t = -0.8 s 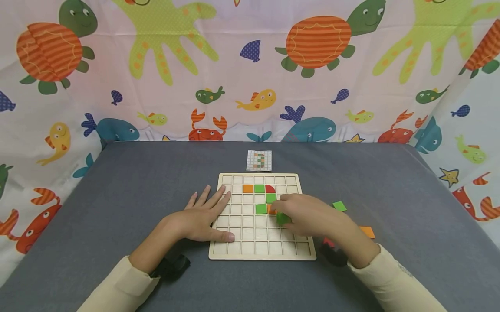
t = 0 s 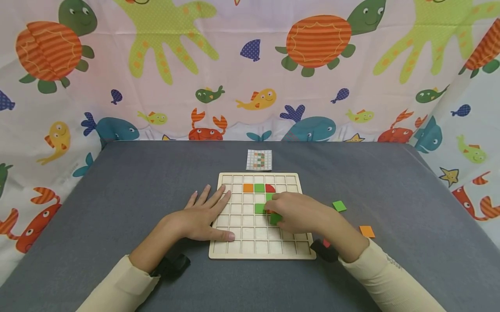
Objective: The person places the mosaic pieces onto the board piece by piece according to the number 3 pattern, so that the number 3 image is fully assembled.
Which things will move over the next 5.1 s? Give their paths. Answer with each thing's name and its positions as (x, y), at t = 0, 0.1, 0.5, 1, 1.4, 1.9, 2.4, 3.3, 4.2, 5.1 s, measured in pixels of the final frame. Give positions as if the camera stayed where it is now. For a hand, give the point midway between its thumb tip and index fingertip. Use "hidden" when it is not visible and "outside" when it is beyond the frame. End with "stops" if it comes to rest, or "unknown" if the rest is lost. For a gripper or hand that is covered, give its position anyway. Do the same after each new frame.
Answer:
red quarter-circle tile: (327, 244) (327, 244) (327, 244) (327, 244) (327, 244) (327, 244) (327, 244) (327, 244) (329, 241) (326, 230)
right hand: (277, 219) (277, 219) (273, 221) (272, 222) (282, 219) (305, 219) (325, 217) (337, 214) (328, 243) (323, 233)

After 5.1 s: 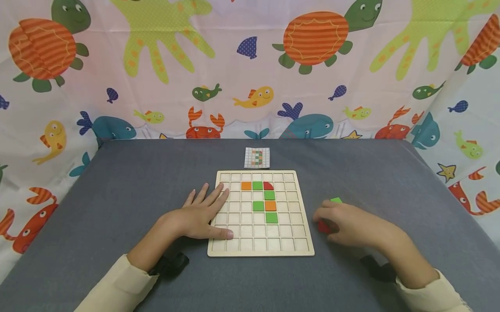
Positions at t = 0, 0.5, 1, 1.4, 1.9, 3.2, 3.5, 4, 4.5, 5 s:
red quarter-circle tile: (323, 227) (320, 224) (317, 223) (314, 223) (306, 227) (276, 233) (272, 234) stops
right hand: (321, 230) (319, 230) (314, 226) (310, 228) (302, 231) (276, 236) stops

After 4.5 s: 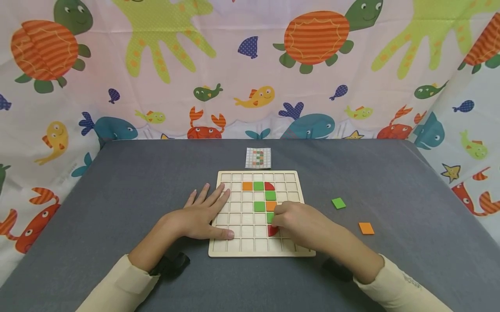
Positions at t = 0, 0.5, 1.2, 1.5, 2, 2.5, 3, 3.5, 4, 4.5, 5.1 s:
green square tile: (339, 203) (339, 203) (339, 203) (339, 203) (338, 203) (329, 207) (311, 215) (285, 222) (269, 229) (259, 232) (258, 232)
right hand: (278, 230) (276, 233) (299, 224) (326, 208) (334, 204) (326, 209) (308, 217) (287, 224) (271, 233) (263, 236) (264, 237)

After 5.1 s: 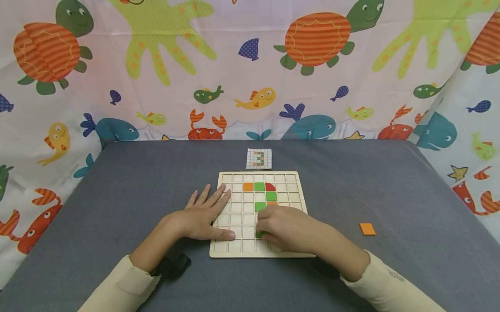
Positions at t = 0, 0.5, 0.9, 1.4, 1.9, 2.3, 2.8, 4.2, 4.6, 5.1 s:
orange square tile: (367, 229) (367, 229) (367, 229) (364, 227) (361, 226) (350, 222) (333, 224) (265, 231) (251, 233) (247, 231)
right hand: (266, 237) (271, 236) (303, 232) (353, 225) (361, 223) (351, 225) (334, 227) (268, 231) (255, 234) (254, 234)

